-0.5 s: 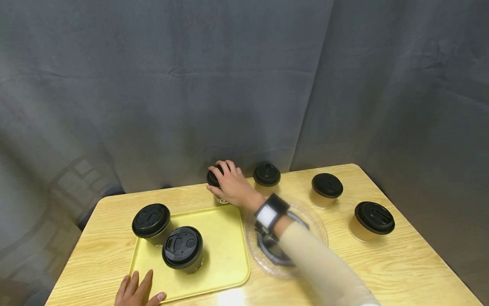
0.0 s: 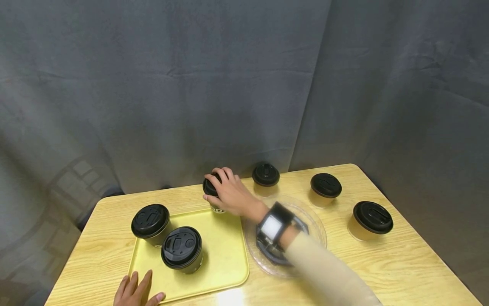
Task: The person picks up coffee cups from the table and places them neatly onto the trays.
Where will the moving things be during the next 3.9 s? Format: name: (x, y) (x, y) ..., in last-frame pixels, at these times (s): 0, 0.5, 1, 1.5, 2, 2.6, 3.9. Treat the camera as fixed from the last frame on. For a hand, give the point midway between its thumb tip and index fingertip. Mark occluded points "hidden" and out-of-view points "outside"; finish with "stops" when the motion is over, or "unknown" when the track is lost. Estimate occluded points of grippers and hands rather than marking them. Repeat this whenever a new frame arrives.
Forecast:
black paper coffee cup with black lid: (217, 192) (215, 202) (212, 212) (212, 215) (212, 215) (212, 214) (216, 211)
right hand: (205, 187) (202, 198) (198, 210) (197, 214) (197, 214) (198, 211) (235, 177)

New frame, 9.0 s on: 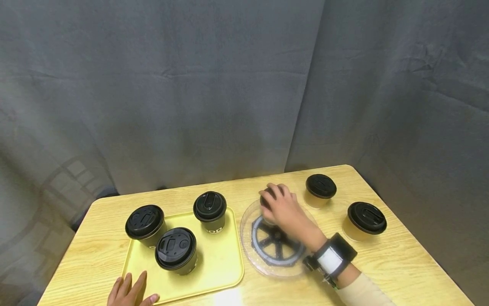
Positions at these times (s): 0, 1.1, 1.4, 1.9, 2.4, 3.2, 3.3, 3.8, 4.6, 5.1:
right hand: (263, 201) (262, 200) (264, 199) (287, 184) (294, 180) (307, 180) (309, 179) (313, 180) (314, 180) (318, 181)

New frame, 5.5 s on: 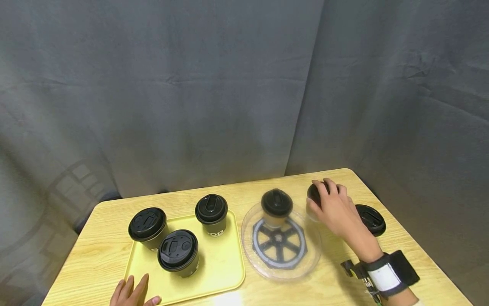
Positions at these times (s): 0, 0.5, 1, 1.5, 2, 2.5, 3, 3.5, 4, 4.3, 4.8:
brown paper coffee cup with black lid: (320, 201) (303, 223) (286, 242) (284, 246) (287, 241) (299, 239) stops
left hand: (153, 291) (153, 291) (153, 292) (153, 292) (150, 275) (172, 273) (216, 272) (247, 270) (259, 279) stops
right hand: (316, 191) (296, 213) (277, 236) (271, 245) (280, 242) (306, 236) (319, 232) (323, 231) (329, 229) (337, 224) (355, 216)

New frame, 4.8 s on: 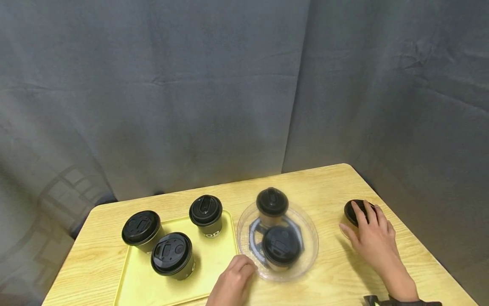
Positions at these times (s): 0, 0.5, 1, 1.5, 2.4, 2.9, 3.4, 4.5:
brown paper coffee cup with black lid: (361, 219) (361, 221) (361, 221) (361, 221) (362, 220) (361, 220) (361, 220) (327, 236)
left hand: (257, 277) (254, 273) (248, 260) (243, 247) (241, 235) (240, 228) stops
right hand: (352, 214) (355, 217) (354, 218) (354, 219) (354, 219) (354, 218) (356, 218) (322, 241)

